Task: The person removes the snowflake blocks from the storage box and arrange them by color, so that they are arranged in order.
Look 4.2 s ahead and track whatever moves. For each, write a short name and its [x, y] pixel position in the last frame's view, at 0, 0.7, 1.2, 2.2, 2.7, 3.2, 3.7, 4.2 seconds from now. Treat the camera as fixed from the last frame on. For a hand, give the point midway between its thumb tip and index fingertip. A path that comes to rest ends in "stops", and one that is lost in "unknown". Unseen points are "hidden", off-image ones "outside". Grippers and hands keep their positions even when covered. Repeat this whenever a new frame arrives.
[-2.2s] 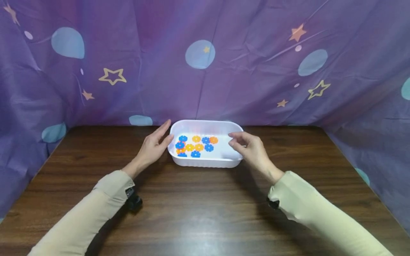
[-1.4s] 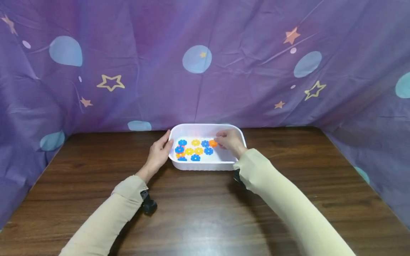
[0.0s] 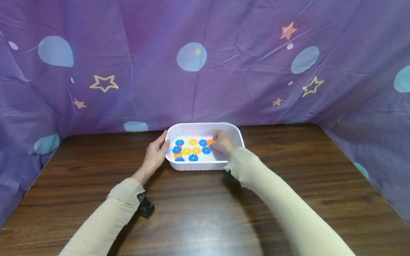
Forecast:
orange snowflake block: [211, 142] [211, 142] [230, 125] [257, 146] stops
right hand: [218, 144] [219, 140] [237, 124] [262, 145] [264, 146] [263, 140] [233, 129] [207, 144]

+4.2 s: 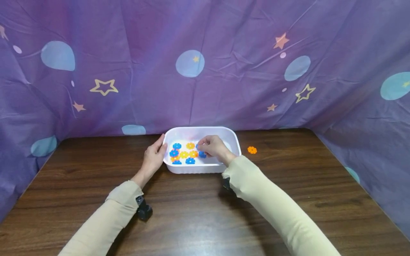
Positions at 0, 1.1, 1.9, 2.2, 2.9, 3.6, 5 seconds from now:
orange snowflake block: [194, 154] [193, 153] [193, 154] [194, 154] [202, 141] [245, 133] [263, 149]
right hand: [204, 147] [201, 154] [202, 153] [203, 152] [210, 140] [253, 134] [270, 150]

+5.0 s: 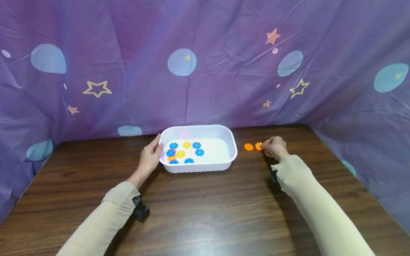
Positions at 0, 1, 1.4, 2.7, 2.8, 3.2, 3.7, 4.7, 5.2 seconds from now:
right hand: [266, 147] [252, 134] [215, 131] [195, 144] [195, 144] stops

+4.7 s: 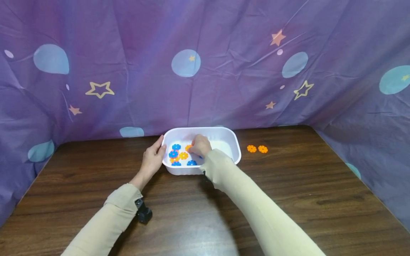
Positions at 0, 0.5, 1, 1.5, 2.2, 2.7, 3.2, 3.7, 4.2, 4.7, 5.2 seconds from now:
orange snowflake block: [189, 148] [189, 149] [189, 148] [188, 148] [187, 142] [195, 135] [227, 126] [271, 139] [275, 148] stops
right hand: [197, 149] [197, 149] [198, 149] [197, 148] [196, 144] [204, 136] [235, 127] [277, 140] [280, 149] stops

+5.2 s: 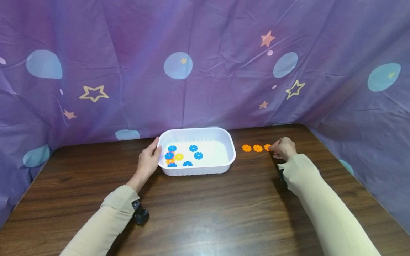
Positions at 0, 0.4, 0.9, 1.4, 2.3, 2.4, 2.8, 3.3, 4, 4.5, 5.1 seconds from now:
right hand: [275, 148] [274, 148] [256, 136] [214, 136] [187, 152] [187, 153] [187, 156] stops

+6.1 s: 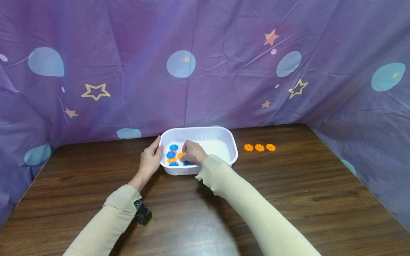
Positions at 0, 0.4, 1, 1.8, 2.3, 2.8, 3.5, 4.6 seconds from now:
orange snowflake block: [181, 156] [181, 155] [182, 155] [183, 155] [184, 155] [185, 155] [184, 153] [206, 129]
right hand: [189, 156] [190, 156] [189, 156] [190, 156] [191, 155] [193, 156] [195, 153] [215, 132]

